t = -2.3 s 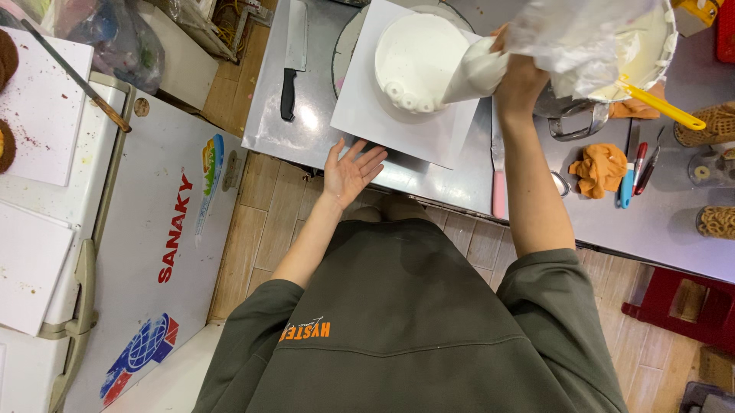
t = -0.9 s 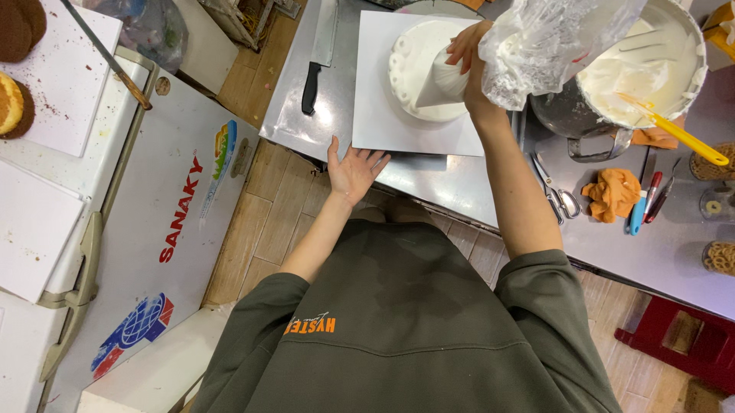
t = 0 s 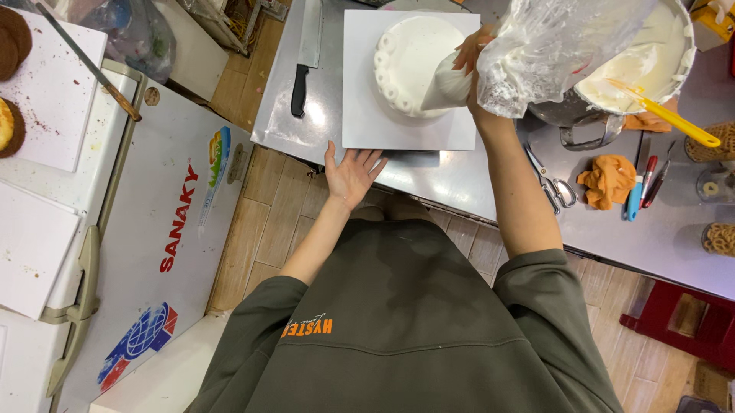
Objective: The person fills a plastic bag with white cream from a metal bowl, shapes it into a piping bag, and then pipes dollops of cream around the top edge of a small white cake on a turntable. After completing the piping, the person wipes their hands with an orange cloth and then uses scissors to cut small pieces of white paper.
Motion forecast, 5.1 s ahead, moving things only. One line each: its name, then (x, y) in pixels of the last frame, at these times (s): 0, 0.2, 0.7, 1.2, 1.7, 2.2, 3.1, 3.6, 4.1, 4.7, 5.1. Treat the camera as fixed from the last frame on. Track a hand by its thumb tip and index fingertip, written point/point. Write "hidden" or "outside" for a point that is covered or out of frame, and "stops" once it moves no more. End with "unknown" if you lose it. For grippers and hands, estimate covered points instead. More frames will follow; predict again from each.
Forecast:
white cream piping bag: (465, 76) (464, 75) (596, 9) (443, 77) (428, 74) (427, 84) (535, 14) (429, 61) (413, 64) (425, 67) (426, 67)
white cake on square board: (413, 71) (412, 70) (397, 73) (390, 77) (393, 80) (390, 77) (402, 76) (395, 69) (385, 68) stops
round cake turntable: (420, 63) (419, 62) (407, 68) (405, 79) (403, 81) (398, 81) (414, 87) (407, 92) (398, 91) stops
left hand: (329, 142)/(364, 134) (329, 142)/(364, 134) (360, 141)/(382, 139) (338, 141)/(360, 137) (339, 146)/(360, 141) (337, 148)/(359, 144) (323, 141)/(346, 134) (331, 146)/(354, 136) stops
right hand: (477, 50)/(470, 42) (477, 50)/(474, 40) (621, 7)/outside (469, 30)/(448, 55) (444, 27)/(430, 58) (439, 33)/(426, 69) outside (455, 12)/(435, 46) (434, 9)/(418, 51) (452, 12)/(433, 51) (459, 8)/(443, 46)

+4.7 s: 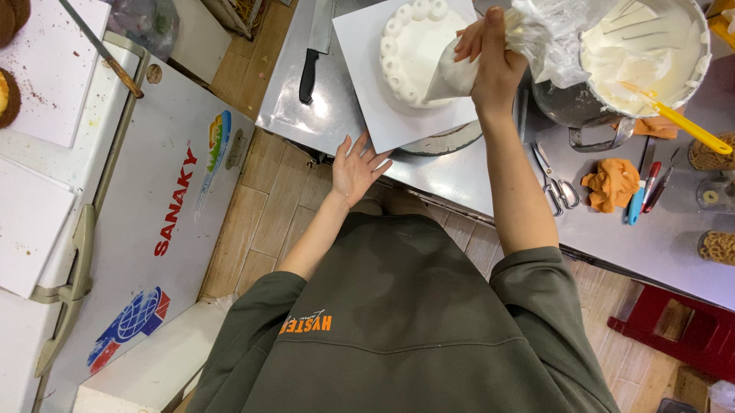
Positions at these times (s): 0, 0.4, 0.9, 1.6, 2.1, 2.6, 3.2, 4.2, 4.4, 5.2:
white cream piping bag: (463, 69) (464, 68) (562, 35) (480, 63) (488, 65) (493, 62) (517, 55) (500, 69) (499, 78) (504, 78)
white cake on square board: (418, 60) (417, 59) (434, 58) (429, 59) (428, 57) (430, 54) (457, 61) (459, 70) stops
round cake turntable: (427, 85) (428, 84) (440, 90) (431, 91) (426, 90) (429, 87) (439, 90) (448, 100) (445, 100) (441, 97)
left hand: (346, 137)/(370, 129) (347, 136)/(371, 129) (343, 129)/(363, 124) (353, 138)/(375, 131) (349, 139)/(372, 131) (352, 137)/(374, 132) (368, 148)/(381, 140) (372, 157)/(393, 148) stops
right hand: (501, 15)/(473, 53) (509, 12)/(484, 49) (630, 12)/outside (464, 49)/(468, 30) (479, 45)/(476, 41) (494, 42)/(499, 25) (569, 11)/(551, 22) (537, 21)/(509, 47) (538, 27)/(508, 58) (537, 26)/(513, 55)

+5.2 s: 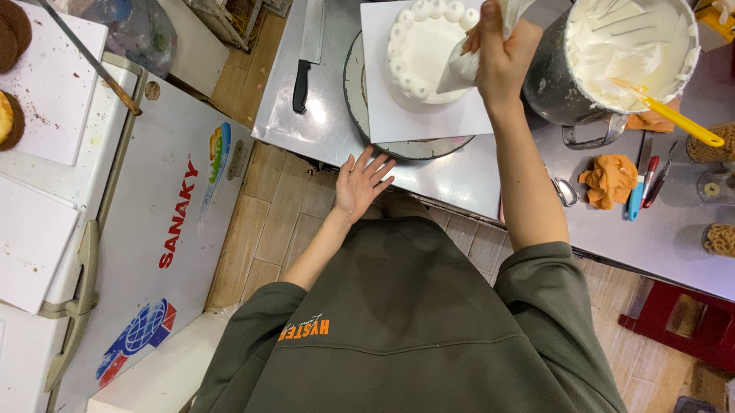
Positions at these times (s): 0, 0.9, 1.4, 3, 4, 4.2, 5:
white cream piping bag: (467, 63) (476, 64) (480, 61) (717, 113) outside (705, 107) (667, 94)
white cake on square board: (430, 60) (429, 61) (427, 59) (391, 64) (374, 72) (361, 73) (294, 58)
round cake turntable: (415, 89) (410, 90) (408, 89) (405, 85) (355, 61) (339, 67) (280, 56)
left hand: (350, 157)/(371, 146) (350, 158)/(373, 148) (348, 157)/(373, 148) (321, 151)/(343, 144) (330, 149)/(344, 142) (310, 149)/(327, 141) (306, 157)/(319, 144)
right hand: (491, 7)/(474, 39) (502, 5)/(489, 39) (508, 2)/(494, 34) outside outside outside (663, 92)/(702, 82)

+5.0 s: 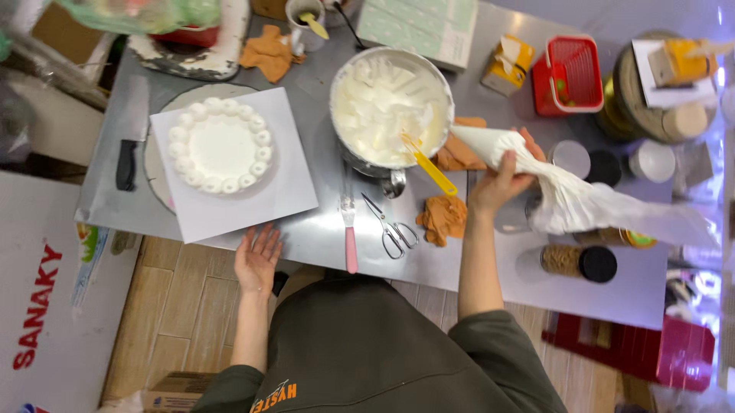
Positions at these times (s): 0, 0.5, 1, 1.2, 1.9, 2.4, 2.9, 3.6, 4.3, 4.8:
white cream piping bag: (514, 153) (352, 165) (26, 348) outside outside outside outside outside hidden outside
white cake on square board: (224, 153) outside stops
round cake turntable: (211, 151) outside stops
left hand: (243, 238)/(255, 225) (150, 390)/(156, 362) outside outside outside outside outside outside outside outside
right hand: (511, 152)/(533, 143) (371, 174)/(355, 123) (10, 326)/(11, 333) outside outside outside outside outside outside outside

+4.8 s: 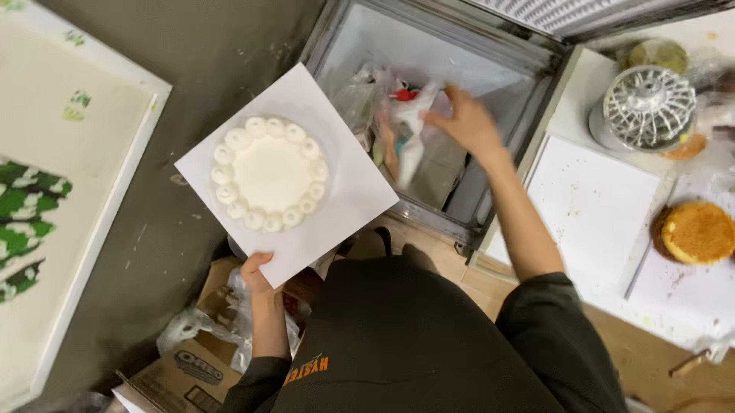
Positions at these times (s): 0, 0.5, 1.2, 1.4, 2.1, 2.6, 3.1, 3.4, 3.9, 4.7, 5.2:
white cake with clear collar on square board: (276, 174) (275, 132) (481, 170) (515, 179) hidden hidden hidden hidden hidden hidden hidden
white chest freezer lid: (586, 14) (481, 80) (412, 124) (412, 124) hidden hidden hidden hidden hidden hidden hidden
left hand: (268, 254)/(271, 228) (243, 232)/(257, 222) (404, 187)/(412, 183) (402, 181)/(420, 175) outside outside outside outside outside outside outside

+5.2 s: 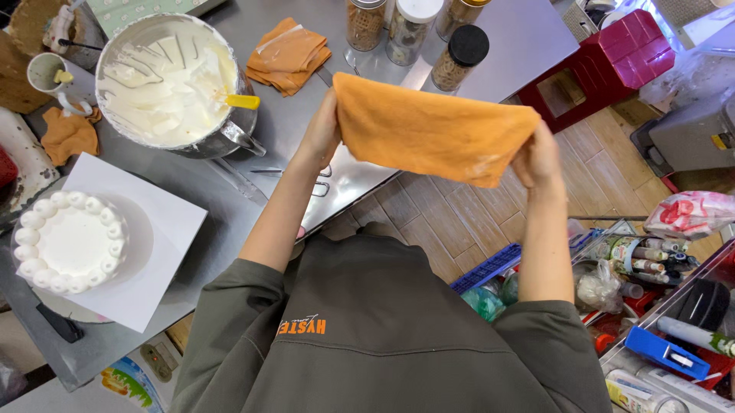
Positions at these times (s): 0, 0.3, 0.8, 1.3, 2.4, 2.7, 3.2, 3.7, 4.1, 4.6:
orange cloth: (434, 132) (410, 135) (409, 81) outside outside outside outside outside outside outside
left hand: (334, 86)/(361, 94) (362, 86)/(388, 93) (444, 100)/(441, 111) outside outside outside outside outside outside outside
right hand: (530, 112)/(507, 111) (484, 134)/(465, 129) (426, 70)/(399, 56) outside outside outside outside outside outside outside

